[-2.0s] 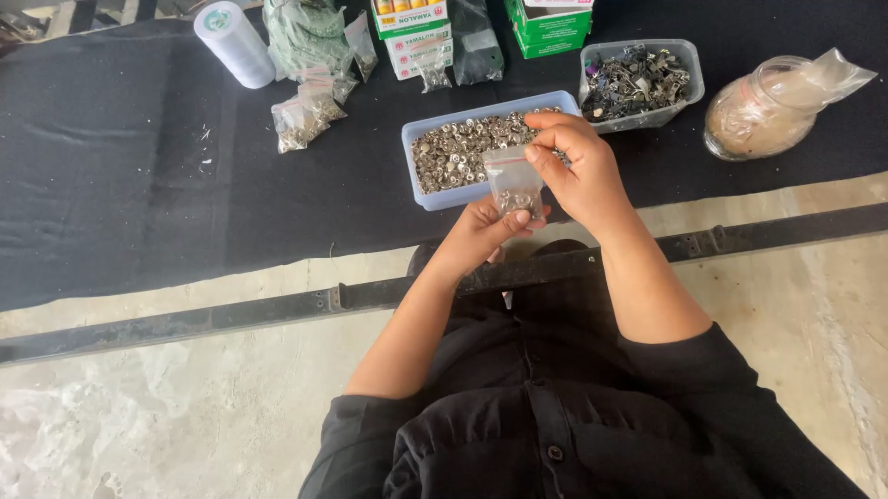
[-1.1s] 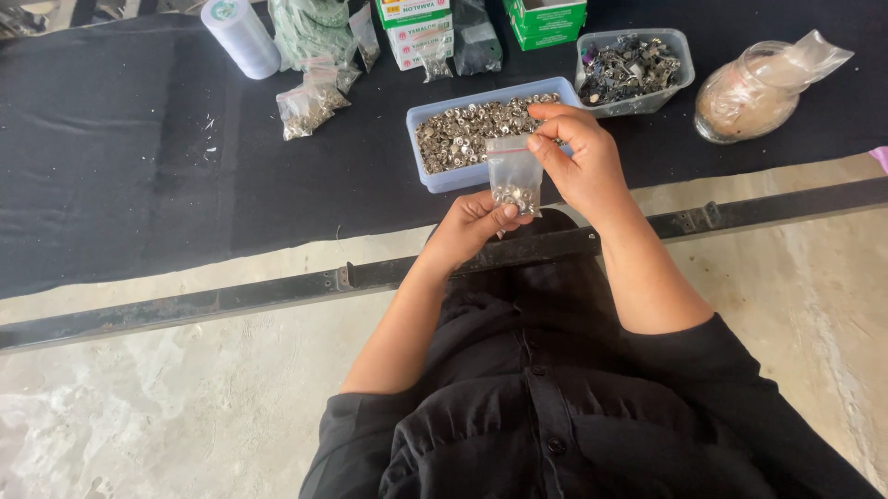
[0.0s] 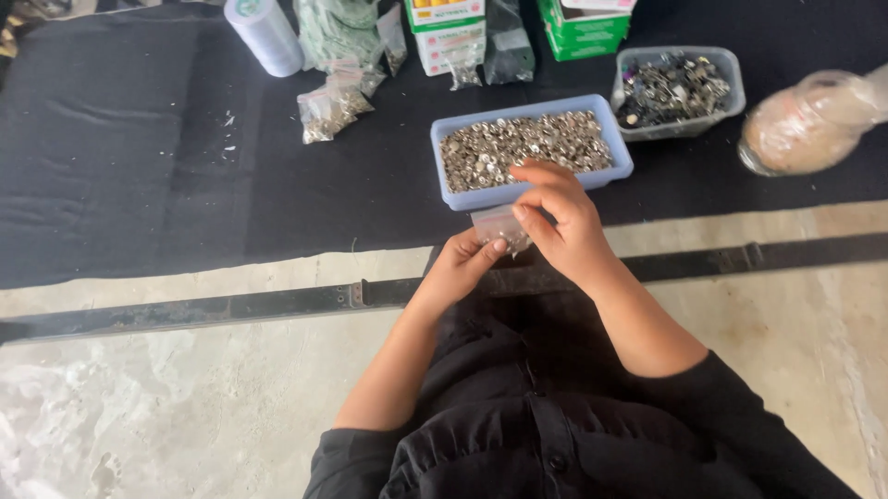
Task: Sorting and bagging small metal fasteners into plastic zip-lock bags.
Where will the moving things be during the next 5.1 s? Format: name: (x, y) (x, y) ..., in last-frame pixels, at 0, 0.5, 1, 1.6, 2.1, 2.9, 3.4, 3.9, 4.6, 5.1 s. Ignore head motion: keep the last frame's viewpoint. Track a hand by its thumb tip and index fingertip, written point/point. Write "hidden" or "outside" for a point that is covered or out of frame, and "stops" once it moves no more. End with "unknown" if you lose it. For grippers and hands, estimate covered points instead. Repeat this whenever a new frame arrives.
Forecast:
small zip-lock bag of metal fasteners: (501, 230) (347, 142) (325, 108) stops
small clear zip-lock bag: hidden hidden hidden hidden hidden hidden (879, 94) outside (570, 193) (566, 209)
left hand: (510, 237)/(515, 241) (343, 156)/(341, 151) (329, 121)/(318, 115) (398, 237)/(350, 192) (450, 264)/(418, 219) (452, 260)/(429, 223) (454, 260)/(434, 226) (453, 259)/(435, 223) (546, 223)/(549, 228) (537, 225)/(535, 238)
right hand: (514, 203)/(516, 207) (604, 215)/(599, 206) (602, 226)/(593, 222) (600, 225)/(593, 219) (605, 226)/(600, 220) (766, 168)/(769, 174) outside outside (660, 165)/(619, 168) (607, 192)/(607, 187)

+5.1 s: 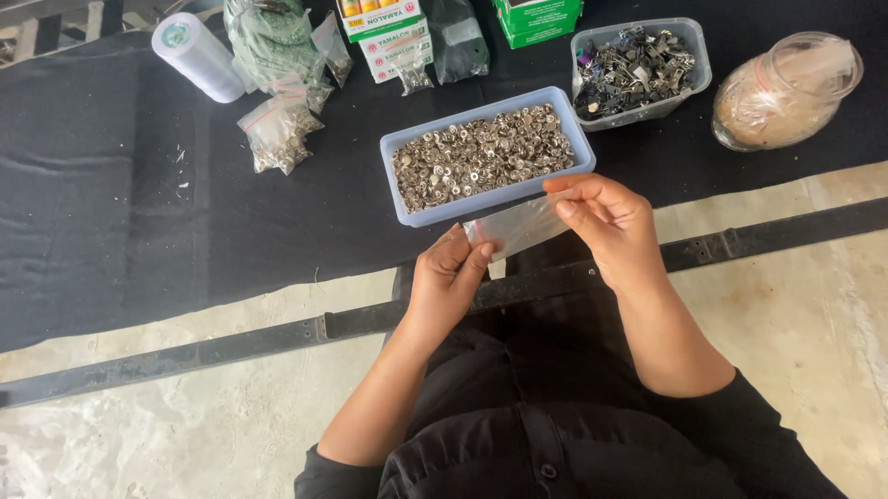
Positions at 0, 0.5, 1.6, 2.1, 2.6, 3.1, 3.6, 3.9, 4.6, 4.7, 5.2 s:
small clear zip-lock bag: (518, 226) (510, 227) (499, 256) (500, 254) (502, 265) (496, 268) (496, 294) (499, 296) (494, 327) (494, 327) (480, 316)
left hand: (489, 246)/(491, 258) (477, 242)/(490, 260) (516, 292)/(489, 211) (513, 291)/(499, 224) (503, 262)/(514, 251) (500, 276)/(507, 257) (504, 304)/(511, 287) (499, 308)/(515, 286) (508, 359)/(527, 320) (507, 358)/(523, 320) (501, 337)/(514, 307)
right hand: (557, 204)/(558, 199) (556, 208)/(552, 216) (502, 235)/(499, 251) (522, 245)/(520, 208) (514, 257)/(521, 228) (509, 279)/(498, 268) (513, 309)/(495, 296) (509, 312)/(502, 307) (496, 363)/(521, 354) (494, 361)/(529, 354) (508, 332)/(488, 316)

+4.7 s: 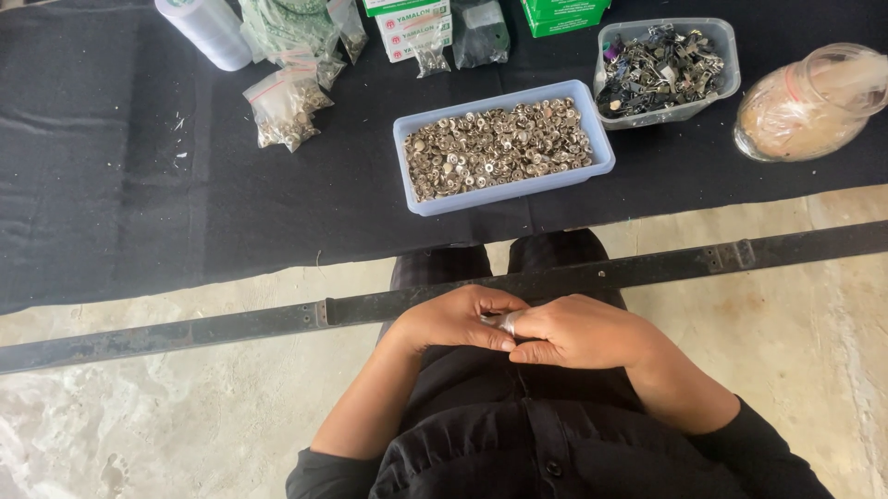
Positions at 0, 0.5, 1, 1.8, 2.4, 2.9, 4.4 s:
small clear zip-lock bag: (504, 322) (490, 310) (483, 306) (475, 305) stops
left hand: (515, 354)/(532, 316) (510, 332)/(523, 303) (488, 319)/(510, 287) (477, 312)/(503, 279) stops
right hand: (504, 357)/(538, 352) (519, 329)/(499, 311) (530, 182)/(519, 167) (436, 152)/(423, 139) (510, 149)/(512, 147) (533, 153)/(522, 136) (490, 125)/(481, 114)

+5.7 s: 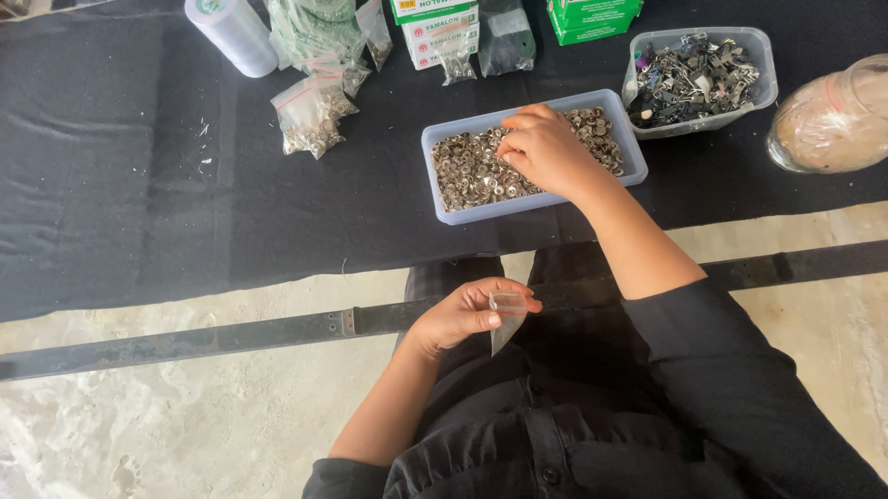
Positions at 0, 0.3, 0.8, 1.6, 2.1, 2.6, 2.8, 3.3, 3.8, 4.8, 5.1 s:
small clear zip-lock bag: (505, 317) (505, 317) (508, 312) (448, 164) (481, 129) (477, 126) (480, 130) (480, 132) (484, 137) (491, 138) (491, 139)
left hand: (506, 322)/(531, 289) (504, 322)/(532, 289) (507, 323)/(524, 275) (452, 171)/(426, 124) (504, 144)/(476, 101) (499, 142)/(471, 100) (502, 148)/(475, 99) (503, 152)/(476, 105) (510, 163)/(490, 111) stops
right hand: (506, 157)/(507, 156) (530, 148)/(529, 148) (542, 184)/(528, 141) (548, 169)/(530, 141) (549, 166)/(534, 150) (536, 169)/(526, 135) (523, 184)/(514, 157) (564, 118)/(545, 114) (566, 140)/(543, 106) (548, 170)/(521, 148) (555, 158)/(543, 153)

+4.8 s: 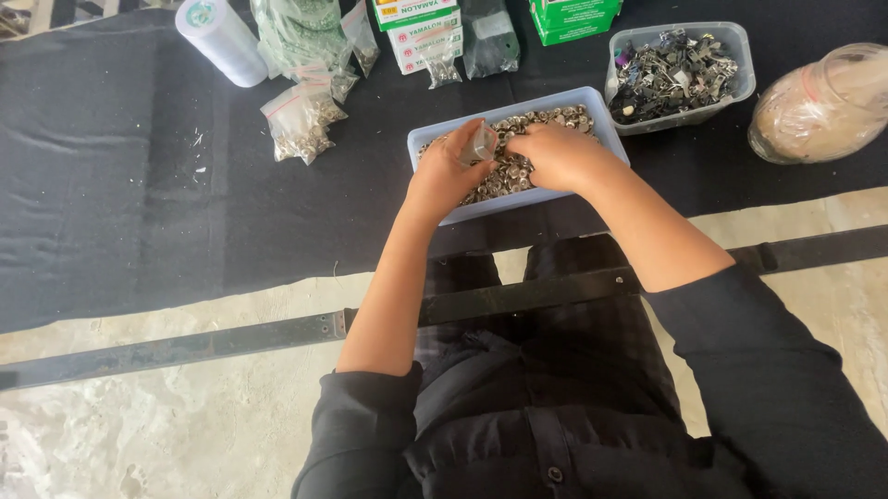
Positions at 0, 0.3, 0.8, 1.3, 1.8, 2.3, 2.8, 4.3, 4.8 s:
handful of silver metal fasteners: (545, 143) (546, 145) (550, 127) (544, 118) (522, 114) (519, 109) (526, 107) (508, 124) (500, 131)
left hand: (492, 170)/(480, 120) (493, 167)/(480, 120) (502, 150)/(488, 115) (510, 162)/(497, 129) (512, 161)/(497, 127) (509, 157)/(490, 122) stops
right hand: (536, 172)/(510, 151) (542, 160)/(531, 155) (552, 127)/(541, 115) (534, 125)/(526, 113) (517, 122)/(507, 115) (512, 121)/(502, 111) (519, 127)/(503, 113) (524, 128)/(484, 127) (521, 129)/(472, 121)

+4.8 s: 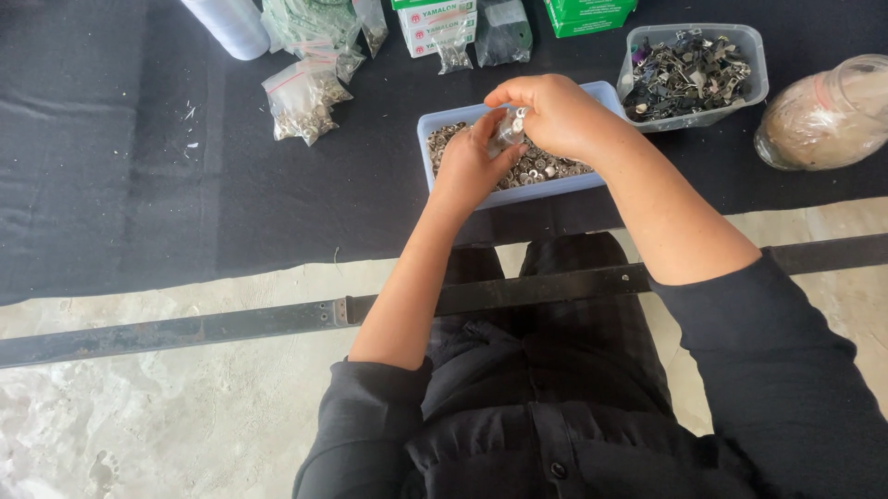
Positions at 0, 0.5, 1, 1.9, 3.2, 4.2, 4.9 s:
small clear zip-lock bag: (504, 136) (504, 133) (477, 121) (490, 127) (500, 134) (501, 130) (503, 126)
pinch of silver metal fasteners: hidden hidden hidden (555, 133) (531, 105) (509, 113) hidden
left hand: (522, 150)/(503, 113) (521, 146)/(500, 110) (492, 123)/(476, 94) (513, 142)/(492, 104) (518, 146)/(506, 112) (518, 147)/(505, 112) (518, 144)/(501, 100)
right hand: (540, 118)/(489, 108) (539, 105)/(500, 92) (554, 164)/(540, 148) (550, 144)/(544, 130) (527, 119)/(505, 111) (532, 113)/(486, 111) (524, 133)/(521, 137)

